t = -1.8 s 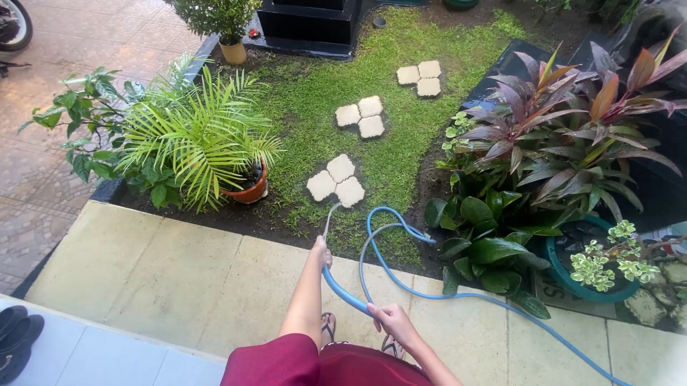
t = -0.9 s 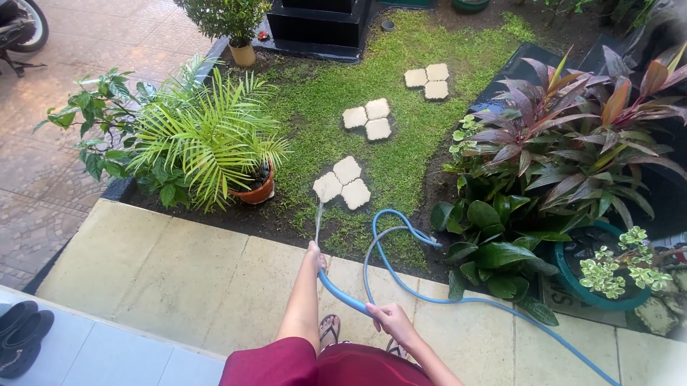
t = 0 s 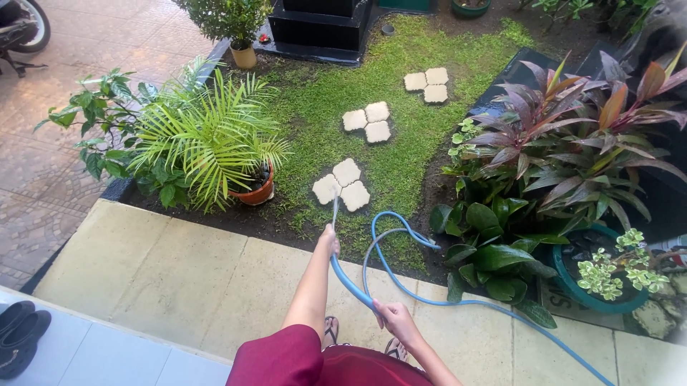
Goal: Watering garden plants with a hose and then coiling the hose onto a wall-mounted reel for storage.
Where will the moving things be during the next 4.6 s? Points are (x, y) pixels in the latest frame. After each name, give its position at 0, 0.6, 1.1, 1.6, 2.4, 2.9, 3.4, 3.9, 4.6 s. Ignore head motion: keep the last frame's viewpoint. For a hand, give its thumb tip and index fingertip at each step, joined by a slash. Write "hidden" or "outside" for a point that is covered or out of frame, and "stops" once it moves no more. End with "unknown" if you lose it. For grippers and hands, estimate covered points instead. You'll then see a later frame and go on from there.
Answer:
blue garden hose: (351, 287) (355, 288) (363, 258) (383, 213) (416, 225) (420, 234) (389, 240) (367, 241) (393, 248)
left hand: (327, 220)/(335, 235) (336, 224)/(341, 238) (351, 177)/(357, 197) (380, 119)/(384, 143) (432, 138)/(438, 161) (447, 152)/(449, 178) (401, 152)/(404, 175) (367, 153)/(374, 172) (406, 159)/(411, 181)
right hand: (373, 300)/(383, 330) (377, 301)/(384, 331) (384, 284)/(381, 311) (396, 240)/(388, 265) (419, 261)/(411, 282) (419, 272)/(410, 294) (396, 273)/(392, 298) (376, 274)/(376, 299) (399, 280)/(397, 306)

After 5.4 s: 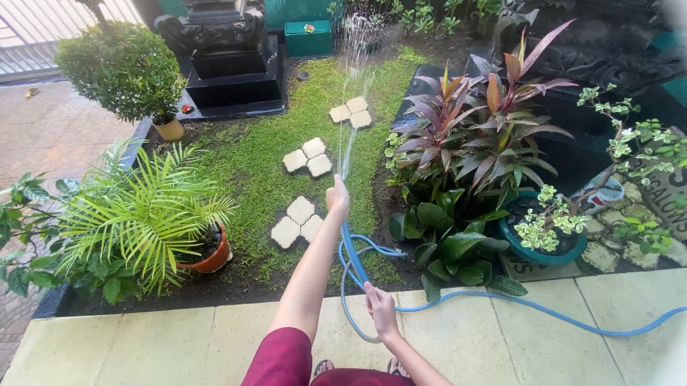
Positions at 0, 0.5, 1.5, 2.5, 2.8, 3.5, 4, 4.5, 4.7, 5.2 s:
blue garden hose: (352, 255) (342, 256) (361, 249) (360, 245) (354, 247) (333, 261) (330, 265) (347, 267) (356, 270) (378, 285)
left hand: (334, 175)/(343, 192) (318, 178)/(327, 195) (351, 171)/(354, 189) (349, 170)/(352, 188) (337, 174)/(341, 191) (299, 188)/(311, 204) (296, 194)/(308, 207) (322, 192)/(327, 210) (338, 194)/(344, 212) (383, 211)/(389, 228)
right hand: (367, 282)/(370, 306) (358, 281)/(364, 305) (374, 276)/(377, 301) (372, 272)/(374, 295) (369, 274)/(371, 297) (353, 283)/(359, 307) (350, 288)/(357, 312) (366, 292)/(371, 318) (375, 297)/(377, 322) (390, 313)/(389, 340)

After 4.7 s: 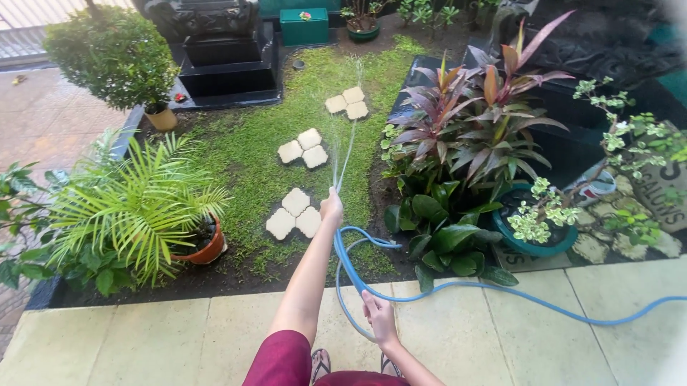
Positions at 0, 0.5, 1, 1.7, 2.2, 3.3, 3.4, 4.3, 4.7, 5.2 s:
blue garden hose: (347, 263) (368, 278) (391, 256) (404, 245) (388, 255) (320, 297) (313, 296) (237, 306) (232, 305) (238, 292)
left hand: (329, 186)/(335, 204) (374, 204)/(380, 221) (397, 180)/(403, 198) (413, 165)/(418, 184) (396, 175)/(403, 194) (364, 223)/(358, 241) (354, 221)/(348, 238) (218, 223)/(228, 246) (204, 236)/(219, 249) (208, 222)/(220, 237)
right hand: (365, 290)/(367, 315) (380, 306)/(378, 332) (400, 288)/(396, 314) (412, 280)/(405, 302) (396, 291)/(389, 314) (318, 331)/(316, 357) (312, 330)/(311, 357) (256, 332)/(263, 357) (253, 328)/(262, 352) (258, 316)/(263, 341)

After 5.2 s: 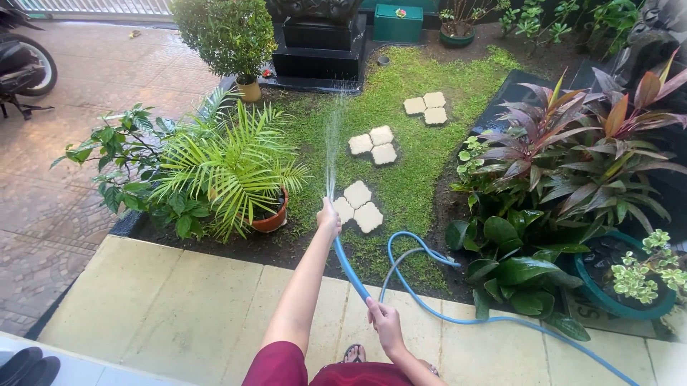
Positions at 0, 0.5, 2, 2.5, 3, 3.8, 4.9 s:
blue garden hose: (348, 269) (342, 262) (373, 258) (351, 263) (341, 269) (341, 260) (305, 203)
left hand: (325, 195)/(334, 212) (311, 193)/(325, 208) (400, 178)/(401, 201) (349, 182)/(352, 203) (323, 195)/(330, 211) (317, 190)/(329, 206) (258, 123)/(279, 140)
right hand: (369, 298)/(370, 323) (364, 290)/(366, 315) (379, 290)/(374, 313) (368, 294)/(367, 318) (362, 295)/(364, 320) (364, 289)/(365, 315) (330, 226)/(330, 252)

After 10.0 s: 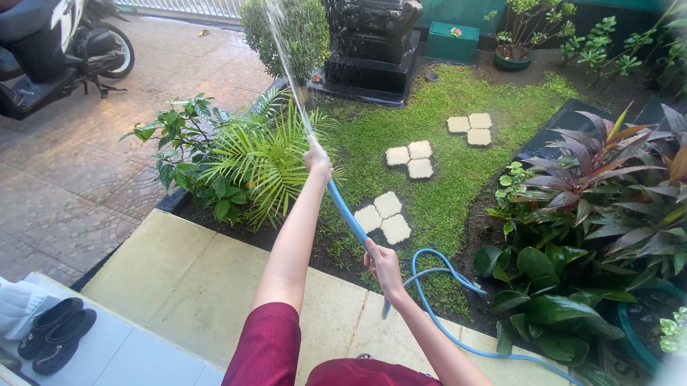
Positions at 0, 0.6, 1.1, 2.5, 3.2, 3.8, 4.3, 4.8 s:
blue garden hose: (345, 212) (362, 220) (351, 218) (343, 215) (342, 212) (347, 215) (342, 221) (342, 225)
left hand: (310, 137)/(326, 152) (346, 138)/(356, 156) (329, 139)/(343, 158) (316, 137)/(331, 154) (316, 131)/(330, 150) (329, 132)/(341, 153) (316, 140)/(330, 159) (314, 148)/(329, 166)
right hand: (367, 239)/(365, 264) (379, 250)/(374, 275) (372, 248)/(369, 273) (366, 244)/(363, 269) (363, 242)/(361, 268) (367, 247)/(364, 272) (365, 250)/(363, 274) (366, 255)/(364, 280)

